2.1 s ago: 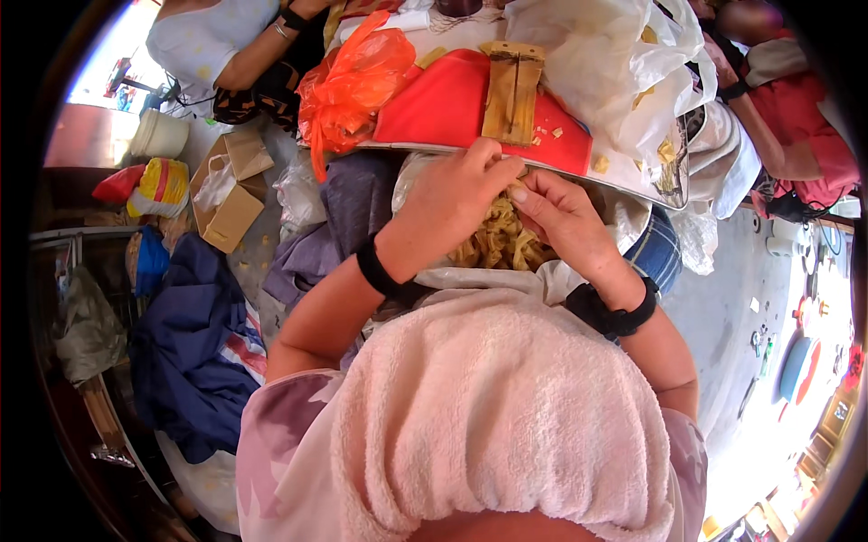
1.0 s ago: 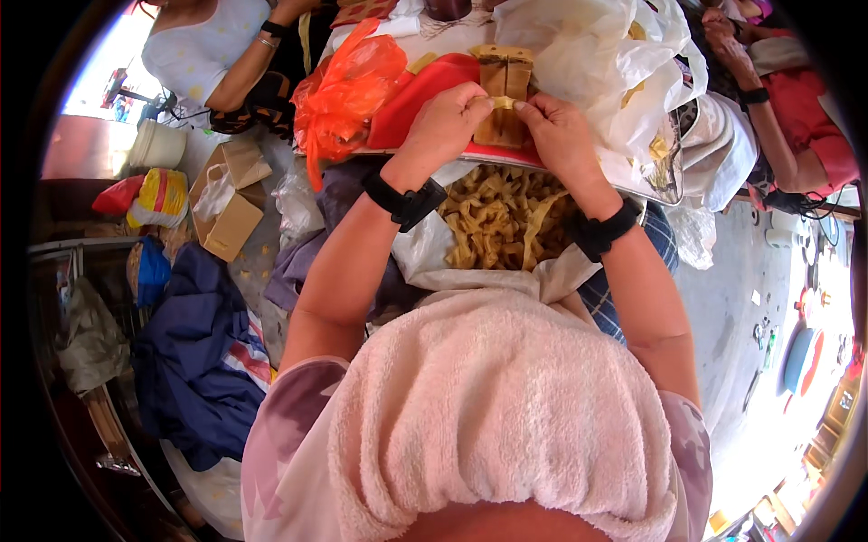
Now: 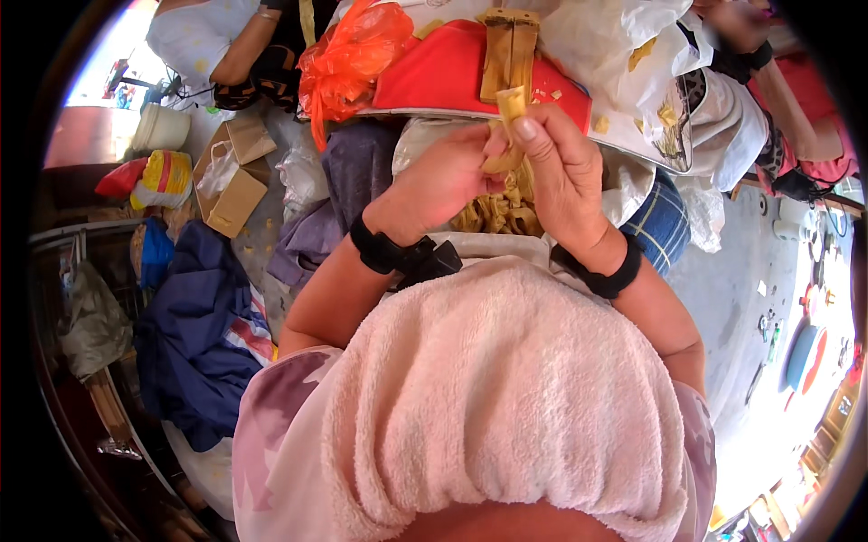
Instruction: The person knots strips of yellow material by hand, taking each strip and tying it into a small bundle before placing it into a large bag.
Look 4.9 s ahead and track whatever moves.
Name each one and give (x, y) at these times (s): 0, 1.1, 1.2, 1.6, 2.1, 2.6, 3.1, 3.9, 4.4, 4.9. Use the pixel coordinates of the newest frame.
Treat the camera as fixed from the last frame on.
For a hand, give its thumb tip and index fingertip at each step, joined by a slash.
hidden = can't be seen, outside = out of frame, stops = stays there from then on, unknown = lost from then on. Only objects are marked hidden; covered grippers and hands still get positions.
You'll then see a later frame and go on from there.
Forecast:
long yellow strip: (513, 122) (508, 134) (519, 123) (549, 129) (522, 167) (497, 201) (515, 89) (551, 74) (521, 105) (534, 108)
short knotted yellow piece: hidden hidden hidden hidden hidden hidden hidden (471, 67) (470, 95) (480, 97)
left hand: (501, 130)/(520, 140) (494, 128)/(492, 121) (502, 135)/(502, 130) (471, 112)/(469, 97) (526, 200)/(521, 155) (452, 191)/(455, 182) (488, 80)/(498, 84) (468, 74)/(481, 72) (473, 77)/(493, 83) (475, 71)/(489, 90)
right hand: (515, 124)/(502, 132) (522, 155)/(503, 151) (530, 137)/(511, 140) (630, 111)/(581, 131) (522, 166)/(518, 170) (519, 223)/(531, 223) (539, 95)/(541, 108) (537, 82)/(543, 84) (495, 109)/(494, 134) (504, 109)/(503, 141)

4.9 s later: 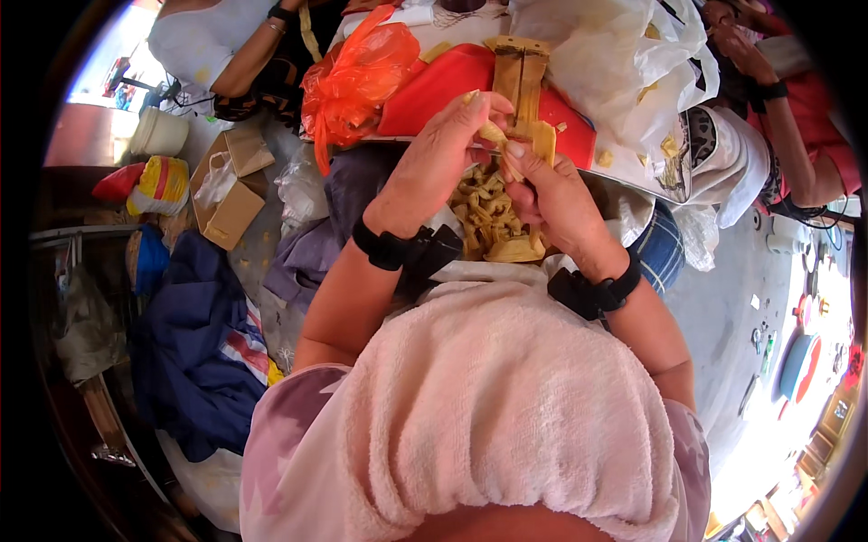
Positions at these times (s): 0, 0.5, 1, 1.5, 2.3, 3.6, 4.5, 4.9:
long yellow strip: (542, 144) (572, 136) (566, 106) (543, 95) (647, 198) (513, 184) (540, 153) (552, 170)
short knotted yellow piece: (490, 130) (489, 114) (490, 97) (484, 97) (495, 191) hidden hidden hidden
left hand: (486, 104)/(499, 123) (506, 112)/(505, 107) (502, 101)/(504, 98) (492, 105)/(490, 99) (498, 213)/(495, 202) (481, 166)/(502, 136) (521, 150)/(525, 132) (556, 183)/(543, 196)
right hand: (513, 144)/(511, 176) (536, 121)/(535, 122) (533, 99)/(529, 100) (522, 101)/(519, 105) (702, 108)/(671, 114) (521, 147)/(507, 156) (558, 179)/(544, 163) (566, 149)/(558, 165)

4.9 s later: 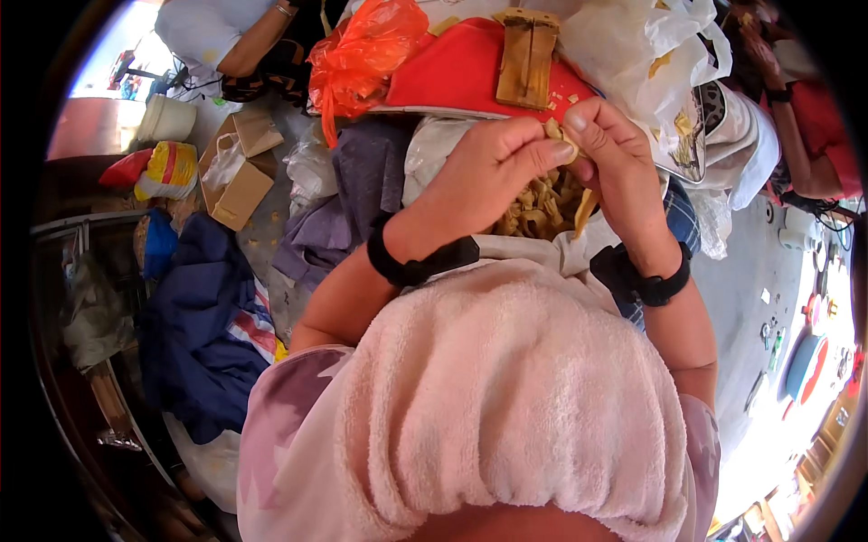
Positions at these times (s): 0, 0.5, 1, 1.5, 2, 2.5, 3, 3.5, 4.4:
long yellow strip: (559, 137) (537, 126) (518, 142) (508, 94) (516, 142) (558, 147) (560, 143) (542, 162) (567, 174)
left hand: (563, 150)/(550, 164) (502, 137)/(508, 82) (494, 136)/(503, 121) (515, 106)/(546, 110) (506, 100)/(516, 108) (538, 165)/(545, 153) (549, 131)/(562, 113) (523, 143)/(540, 125) (546, 170)/(550, 156)
right hand: (573, 115)/(564, 132) (570, 125)/(573, 134) (526, 150)/(523, 171) (536, 121)/(526, 138) (566, 162)/(560, 171) (561, 141)/(565, 140) (567, 143)/(575, 143) (541, 190)/(539, 163) (569, 218)/(574, 202)

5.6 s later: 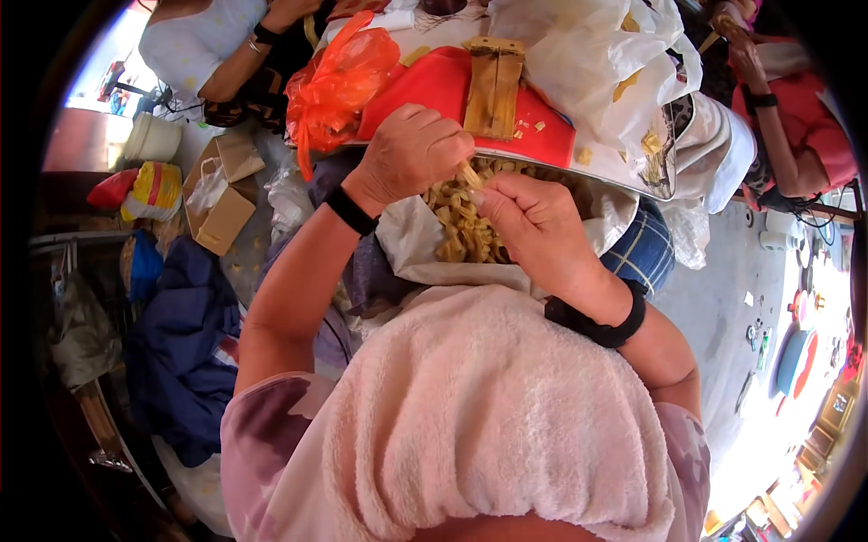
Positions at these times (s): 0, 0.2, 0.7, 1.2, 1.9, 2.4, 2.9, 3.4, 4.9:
long yellow strip: (471, 176) (483, 128) (493, 94) (521, 120) (482, 162) (469, 195) (452, 189) (437, 238) (457, 208)
short knotted yellow piece: hidden hidden hidden (465, 102) (449, 183) (445, 203) hidden hidden hidden
left hand: (459, 156)/(463, 143) (471, 133)/(470, 118) (475, 90)/(476, 90) (457, 106)/(463, 116) (446, 138)/(498, 150) (444, 152)/(477, 169) (439, 172)/(462, 168) (426, 186)/(427, 224) (445, 188)/(484, 194)
right hand: (480, 199)/(489, 211) (508, 141)/(506, 159) (518, 93)/(516, 100) (537, 98)/(519, 113) (499, 168)/(483, 190) (472, 215)/(477, 239) (448, 200)/(433, 235) (432, 251)/(439, 269) (499, 279)/(501, 264)

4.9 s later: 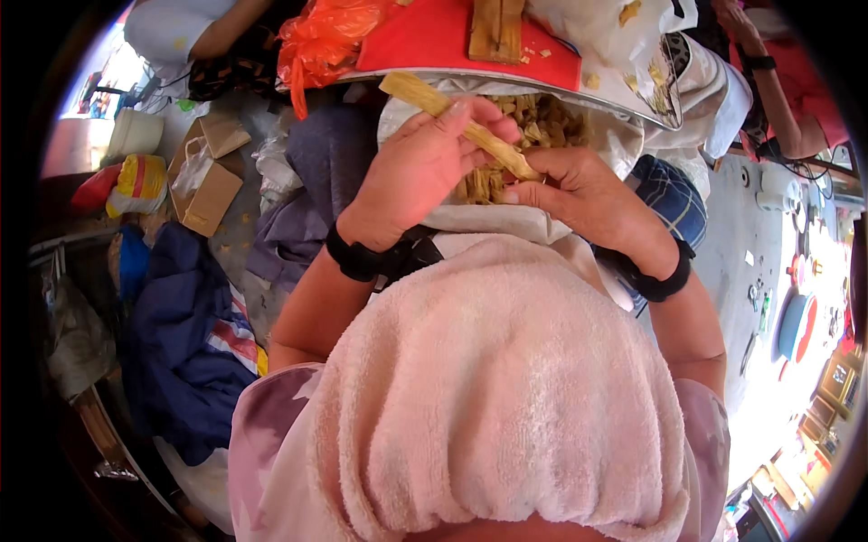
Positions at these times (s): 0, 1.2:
long yellow strip: (468, 127) (510, 108)
left hand: (456, 104)/(497, 111) (499, 133)/(514, 128)
right hand: (516, 203)/(516, 191) (517, 91)/(513, 97)

